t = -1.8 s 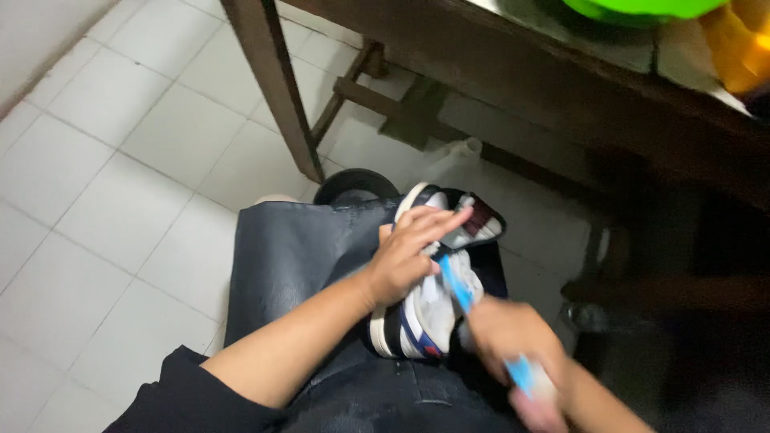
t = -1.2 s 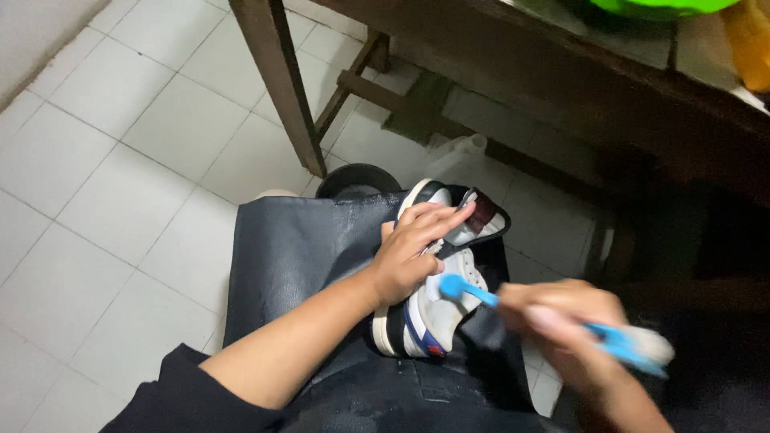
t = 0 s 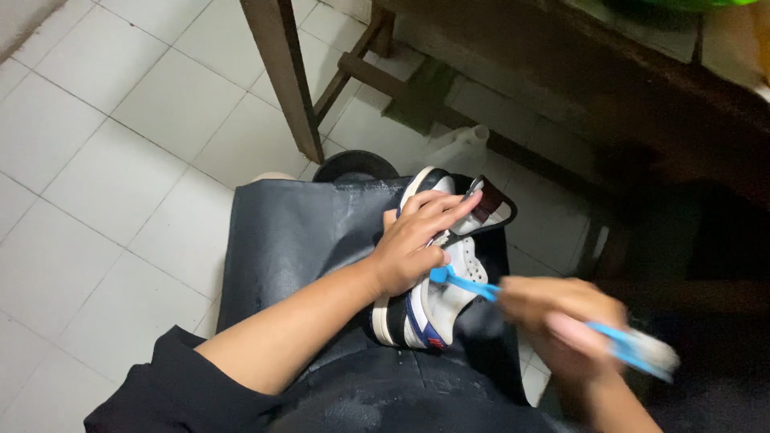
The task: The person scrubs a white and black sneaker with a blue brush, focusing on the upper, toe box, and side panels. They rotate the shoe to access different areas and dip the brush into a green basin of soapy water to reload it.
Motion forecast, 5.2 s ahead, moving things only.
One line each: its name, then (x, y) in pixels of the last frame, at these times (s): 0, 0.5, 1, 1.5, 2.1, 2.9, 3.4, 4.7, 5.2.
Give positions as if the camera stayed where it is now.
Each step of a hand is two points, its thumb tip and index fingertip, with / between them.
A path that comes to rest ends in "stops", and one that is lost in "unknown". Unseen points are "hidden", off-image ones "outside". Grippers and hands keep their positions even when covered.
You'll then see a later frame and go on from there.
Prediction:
blue long-handled brush: (544, 315) (637, 260) (540, 245) (527, 247) (565, 245) (633, 260) (579, 247) (506, 295) (520, 330)
left hand: (441, 262)/(478, 198) (444, 265)/(483, 199) (442, 268)/(478, 203) (440, 266)/(473, 199) (434, 256)/(465, 192) (439, 259)/(469, 188) (440, 257)/(464, 186) (451, 250)/(462, 183) (448, 237)/(475, 175)
right hand: (549, 327)/(551, 343) (713, 263)/(678, 270) (580, 209)/(575, 234) (558, 193)/(555, 225) (586, 200)/(580, 230) (738, 248)/(687, 265) (658, 220)/(608, 243) (490, 300)/(493, 311) (493, 417)/(532, 381)

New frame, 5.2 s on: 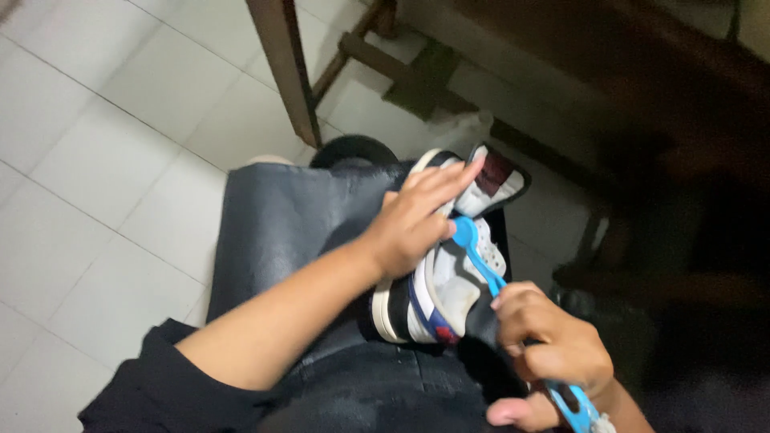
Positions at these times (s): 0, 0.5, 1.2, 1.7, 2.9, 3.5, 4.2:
blue long-handled brush: (523, 325) (528, 341) (504, 339) (543, 278) (658, 265) (676, 242) (655, 237)
left hand: (450, 226)/(480, 161) (466, 244)/(496, 180) (462, 246)/(490, 179) (466, 242)/(487, 177) (466, 250)/(492, 176) (457, 249)/(483, 179) (453, 249)/(482, 175)
right hand: (494, 417)/(535, 378) (532, 419)/(533, 391) (453, 324)/(479, 345) (510, 257)/(522, 289) (752, 247)/(679, 282) (704, 200)/(659, 240) (752, 216)/(688, 250)

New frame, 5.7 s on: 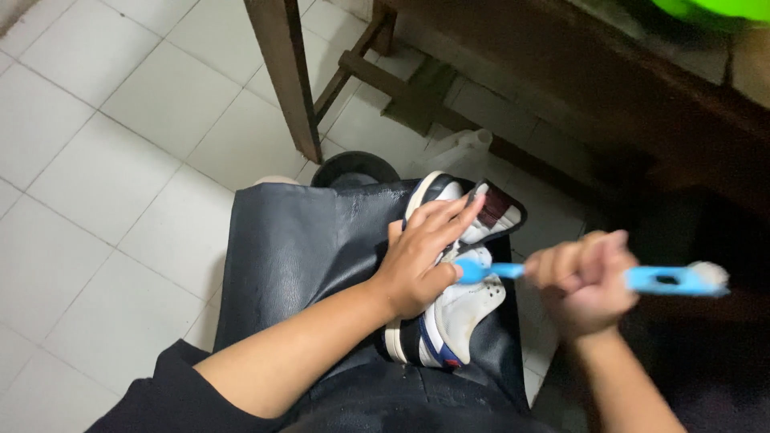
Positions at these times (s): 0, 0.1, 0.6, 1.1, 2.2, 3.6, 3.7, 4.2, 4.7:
white and black sneaker: (440, 269) (439, 269) (444, 260) outside (492, 239) (474, 247) (477, 246) (472, 239) (475, 248)
blue long-handled brush: (587, 275) (657, 278) (714, 296) outside (749, 346) (647, 295) (579, 324) (645, 284) (637, 275)
left hand: (457, 273)/(484, 200) (458, 273)/(484, 200) (437, 282)/(467, 194) unknown
right hand: (614, 252)/(585, 289) (690, 248)/(638, 284) outside/(768, 352) outside outside/(768, 373) (659, 257)/(605, 294) (608, 284)/(578, 320) (694, 268)/(630, 300) (683, 253)/(629, 286)

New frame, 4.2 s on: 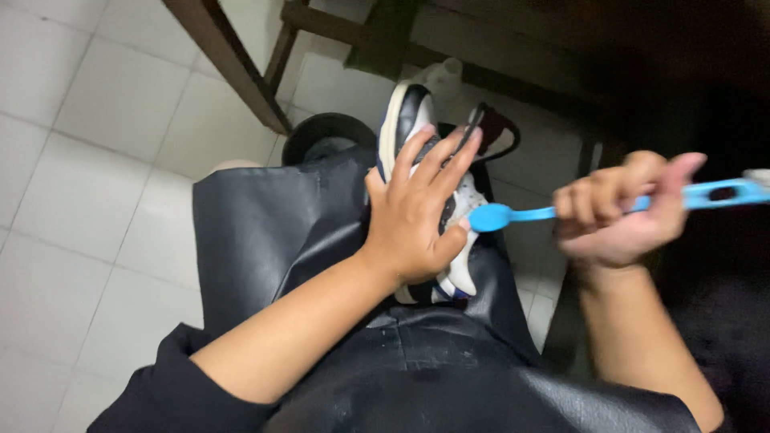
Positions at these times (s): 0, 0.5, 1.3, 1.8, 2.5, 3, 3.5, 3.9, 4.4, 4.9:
white and black sneaker: (427, 195) (431, 204) (419, 204) (415, 205) (420, 206) stops
blue long-handled brush: (620, 204) (616, 194) (632, 212) (534, 193) (576, 204) (547, 215) (675, 185) (659, 187) (643, 181) (522, 217)
left hand: (477, 230)/(474, 140) (468, 225)/(467, 143) (437, 232)/(452, 144) (424, 235)/(445, 152) (458, 232)/(469, 149) (457, 225)/(475, 147) (446, 235)/(461, 148) (448, 235)/(462, 150) (457, 231)/(474, 153) (465, 231)/(476, 153)
right hand: (670, 177)/(607, 224) (663, 159)/(610, 206) (706, 143)/(633, 204) (514, 163)/(512, 218) (601, 163)/(564, 221) (583, 166)/(551, 217) (708, 157)/(636, 199) (727, 159)/(647, 206) (707, 150)/(642, 196) (555, 162)/(535, 214)

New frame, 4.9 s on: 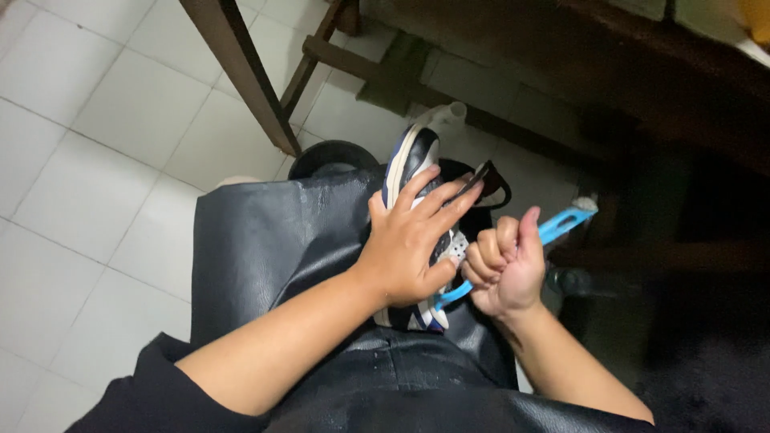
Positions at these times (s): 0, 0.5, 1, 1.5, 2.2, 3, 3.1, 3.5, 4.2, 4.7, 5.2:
white and black sneaker: (420, 229) (421, 229) (416, 229) (409, 228) (343, 149) hidden hidden hidden (461, 208) (479, 245) (453, 238)
blue long-handled brush: (515, 250) (608, 234) (572, 223) (604, 224) outside outside outside hidden (561, 333) (550, 304) (588, 294)
left hand: (458, 258)/(475, 185) (441, 256)/(469, 179) (445, 254)/(468, 179) (435, 249)/(453, 173) (306, 382)/(338, 219) unknown
right hand: (549, 201)/(528, 249) (646, 200)/(599, 236) (607, 195)/(569, 231) (643, 180)/(589, 221) unknown

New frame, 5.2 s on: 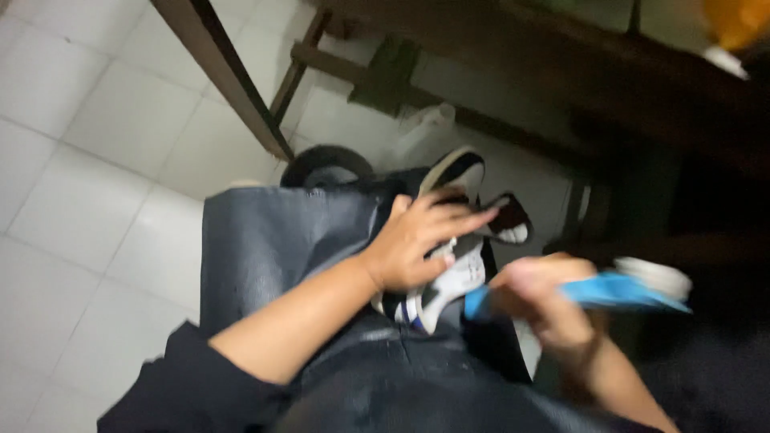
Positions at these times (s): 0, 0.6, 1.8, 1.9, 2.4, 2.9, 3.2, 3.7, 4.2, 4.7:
white and black sneaker: (442, 241) (430, 238) (423, 235) (423, 230) (430, 231) (424, 230) stops
blue long-handled brush: (571, 293) (544, 263) (534, 263) (467, 294) (498, 294) (549, 309) (548, 255) (498, 270) (475, 285) (542, 258)
left hand: (453, 259)/(487, 208) (420, 232)/(463, 203) (420, 228)/(461, 199) (415, 227)/(458, 197) (425, 228)/(467, 199) stops
right hand: (524, 271)/(529, 312) (490, 234)/(504, 289) (479, 219)/(490, 281) (454, 250)/(465, 301) (479, 261)/(477, 297) (524, 250)/(503, 296) (504, 219)/(501, 283) (454, 235)/(476, 291) (455, 245)/(462, 296) (496, 225)/(497, 281)

